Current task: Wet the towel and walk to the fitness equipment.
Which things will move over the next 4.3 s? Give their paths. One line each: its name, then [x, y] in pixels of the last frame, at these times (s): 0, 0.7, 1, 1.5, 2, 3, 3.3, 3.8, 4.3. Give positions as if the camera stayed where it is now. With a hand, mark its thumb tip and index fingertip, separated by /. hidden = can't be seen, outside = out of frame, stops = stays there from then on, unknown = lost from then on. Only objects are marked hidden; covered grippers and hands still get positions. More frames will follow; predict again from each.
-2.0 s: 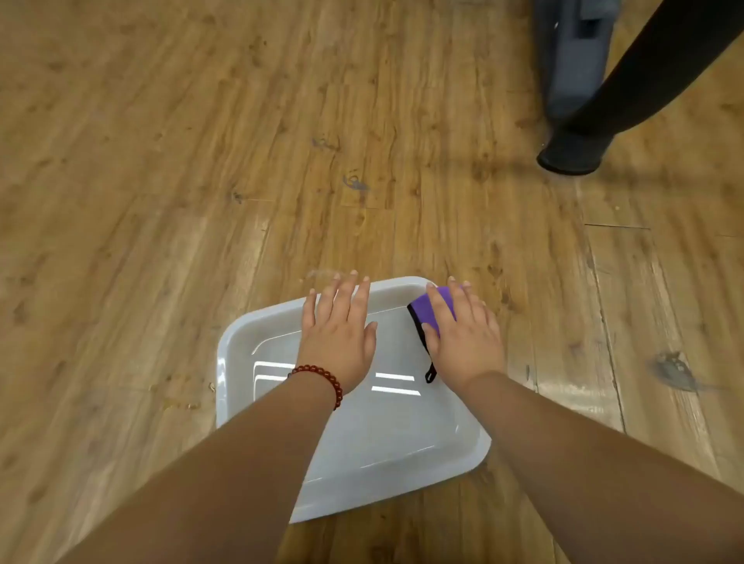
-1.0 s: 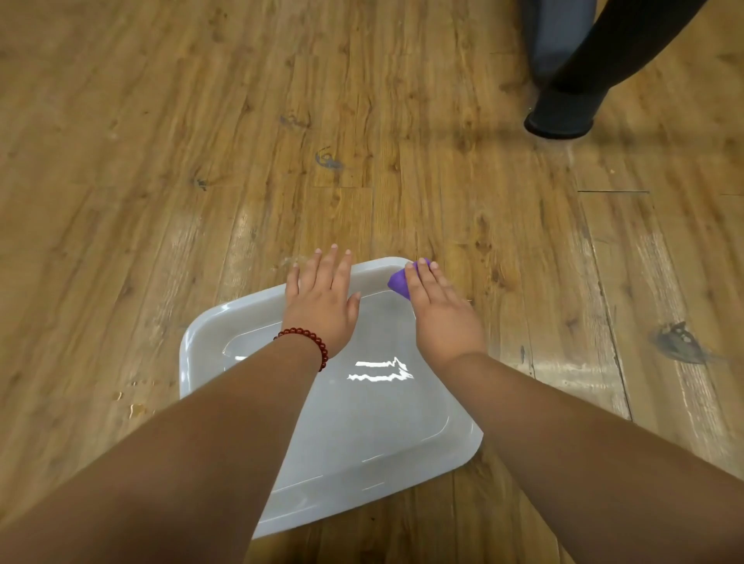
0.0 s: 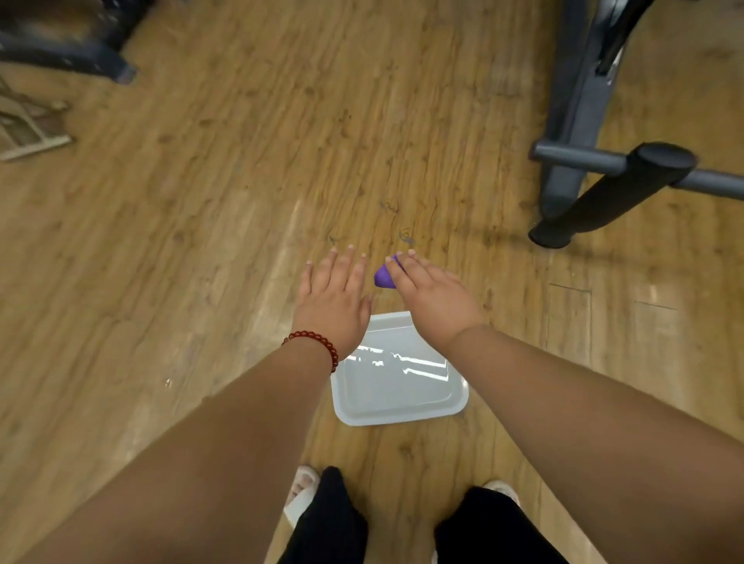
purple towel with black trim: [388, 274] [213, 232] [70, 319] outside outside outside outside outside outside
left hand: [367, 295]/[353, 265] [130, 309]/[112, 249] outside outside outside outside outside outside outside
right hand: [417, 289]/[389, 246] [299, 255]/[208, 170] [172, 319]/[29, 240] outside outside outside outside outside outside

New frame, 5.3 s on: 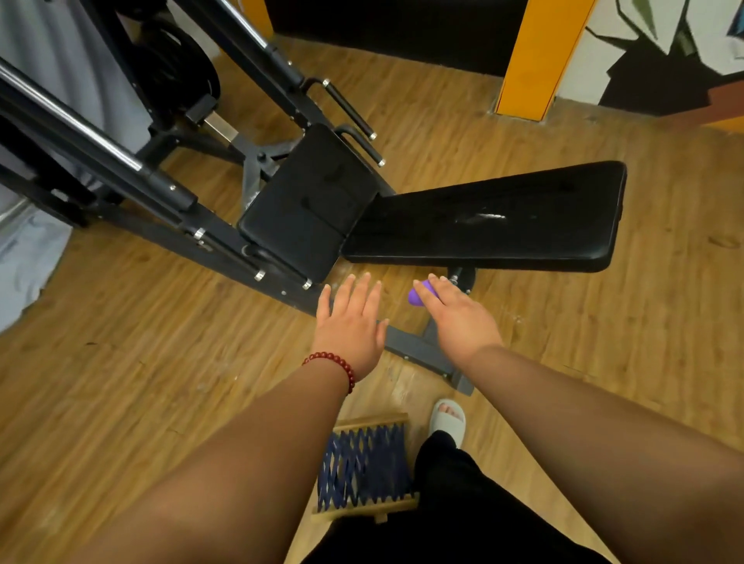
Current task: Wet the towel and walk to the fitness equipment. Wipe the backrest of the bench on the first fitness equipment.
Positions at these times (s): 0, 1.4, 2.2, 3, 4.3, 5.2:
purple towel with black trim: [420, 294] [444, 206] [495, 230] [500, 236] [557, 233] [560, 235]
left hand: [385, 314]/[375, 275] [408, 200]/[415, 178] [478, 231]/[485, 212] [480, 240]/[488, 225] [547, 223]/[557, 211] [546, 224]/[558, 211]
right hand: [454, 320]/[418, 270] [455, 225]/[450, 188] [490, 244]/[498, 228] [500, 242]/[498, 228] [561, 237]/[555, 223] [568, 236]/[560, 223]

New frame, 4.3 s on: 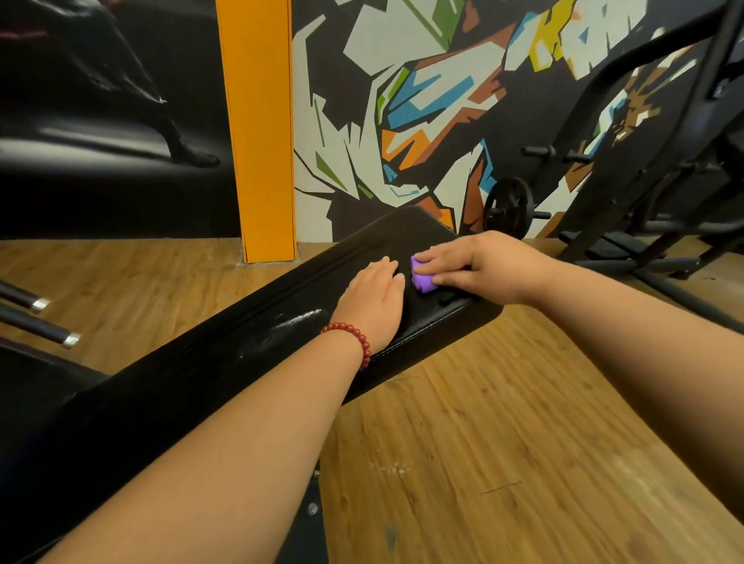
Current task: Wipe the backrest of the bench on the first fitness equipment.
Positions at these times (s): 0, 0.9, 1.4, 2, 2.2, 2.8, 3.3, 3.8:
purple towel with black trim: [423, 276] [427, 278] [423, 277] [418, 261] [409, 256] [402, 244] stops
left hand: [395, 275]/[393, 261] [396, 275]/[396, 257] [397, 276]/[397, 257] [382, 252]/[380, 238] stops
right hand: [433, 277]/[409, 264] [440, 272]/[416, 262] [433, 277]/[415, 262] [422, 272]/[401, 255] [417, 257]/[400, 246] [410, 242]/[395, 232] [408, 243]/[393, 234] [406, 244]/[388, 235]

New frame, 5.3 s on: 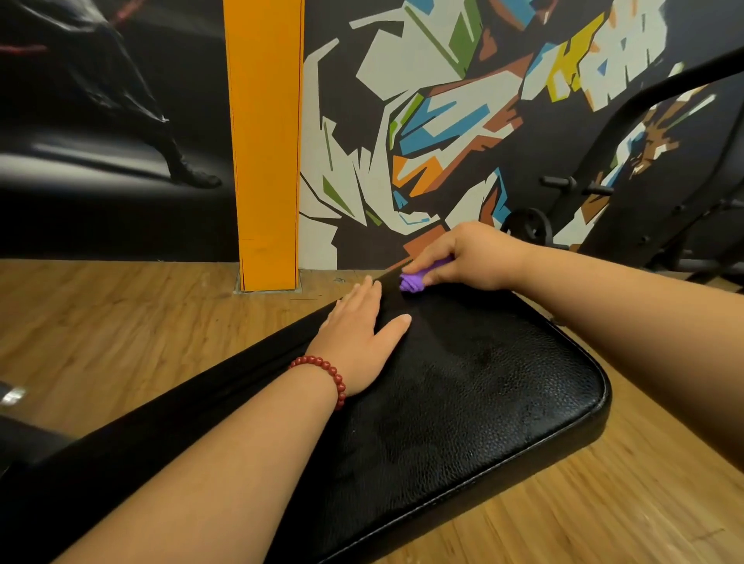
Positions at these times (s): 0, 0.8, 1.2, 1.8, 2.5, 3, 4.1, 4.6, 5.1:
purple towel with black trim: [416, 279] [406, 268] [405, 279] [408, 288] [391, 274] [399, 286] [418, 330] [429, 357] [432, 377]
left hand: [406, 312]/[380, 277] [406, 312]/[380, 279] [403, 310]/[374, 277] [394, 308]/[374, 278] [380, 307]/[373, 278] [379, 309]/[374, 279] [395, 362]/[373, 308] stops
right hand: [423, 282]/[401, 270] [414, 268]/[394, 258] [412, 279]/[388, 269] [414, 287]/[390, 278] [398, 272]/[377, 264] [403, 287]/[384, 277] [429, 333]/[402, 322] [444, 359]/[409, 349] [447, 373]/[412, 367]

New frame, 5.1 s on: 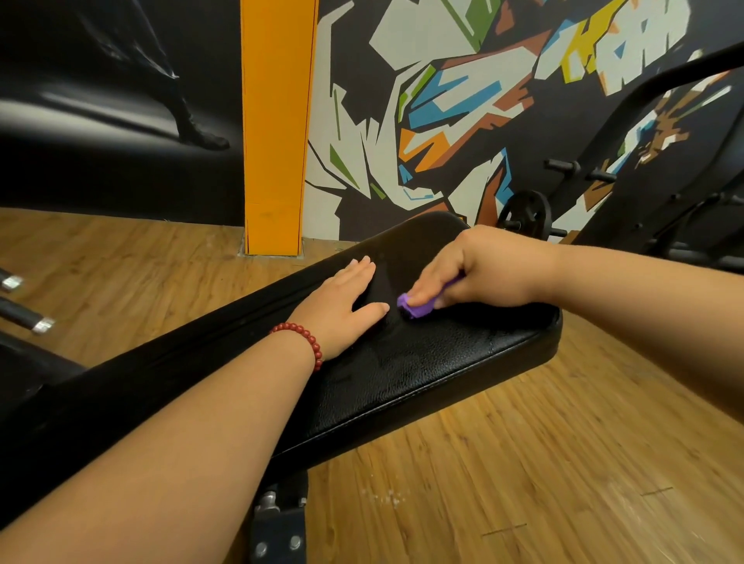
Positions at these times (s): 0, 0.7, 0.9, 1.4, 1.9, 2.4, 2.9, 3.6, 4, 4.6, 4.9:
purple towel with black trim: [418, 305] [426, 318] [423, 310] [415, 334] [419, 366] [419, 363] [406, 373] [382, 366] [380, 369] [369, 332] [367, 348]
left hand: [386, 300]/[375, 255] [388, 313]/[381, 269] [383, 338]/[376, 288] [379, 340]/[374, 292] [372, 340]/[372, 294] [363, 348]/[366, 302] [349, 354]/[358, 308] [340, 348]/[350, 305] [337, 340]/[342, 302] [330, 333]/[334, 295] [332, 335]/[336, 296]
right hand: [431, 303]/[402, 296] [436, 316]/[407, 307] [431, 308]/[404, 297] [424, 334]/[397, 325] [430, 369]/[398, 359] [437, 360]/[399, 351] [423, 369]/[386, 365] [387, 358]/[358, 349] [387, 376]/[362, 364] [365, 341]/[344, 333] [363, 356]/[339, 348]

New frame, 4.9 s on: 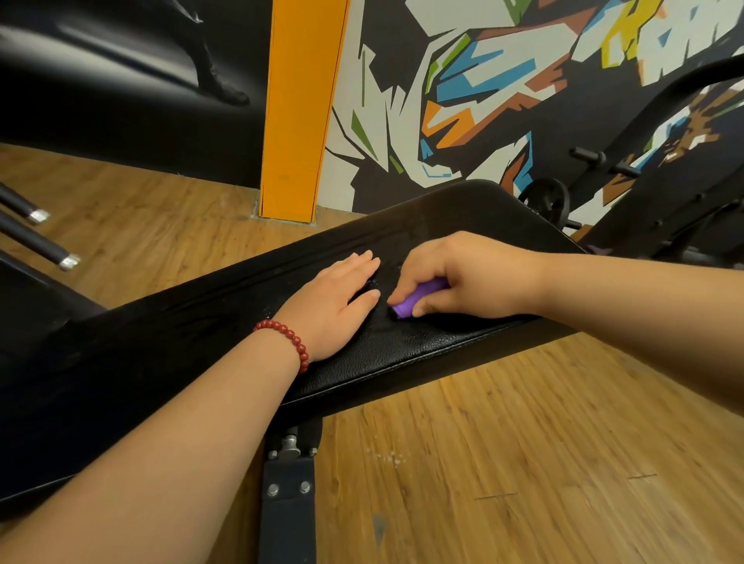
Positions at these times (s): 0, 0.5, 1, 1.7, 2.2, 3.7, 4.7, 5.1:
purple towel with black trim: [415, 300] [407, 305] [405, 300] [392, 262] [387, 261] [390, 253] [377, 238] [372, 211]
left hand: [376, 288]/[379, 252] [375, 287]/[379, 251] [373, 286]/[379, 250] [381, 277]/[371, 234] [382, 279]/[372, 234] [384, 273]/[360, 226] [379, 267]/[352, 222] [380, 267]/[352, 222]
right hand: [411, 307]/[386, 299] [418, 307]/[390, 296] [415, 301]/[386, 289] [400, 261]/[376, 250] [395, 262]/[373, 251] [399, 255]/[375, 246] [387, 240]/[367, 231] [378, 210]/[364, 201]

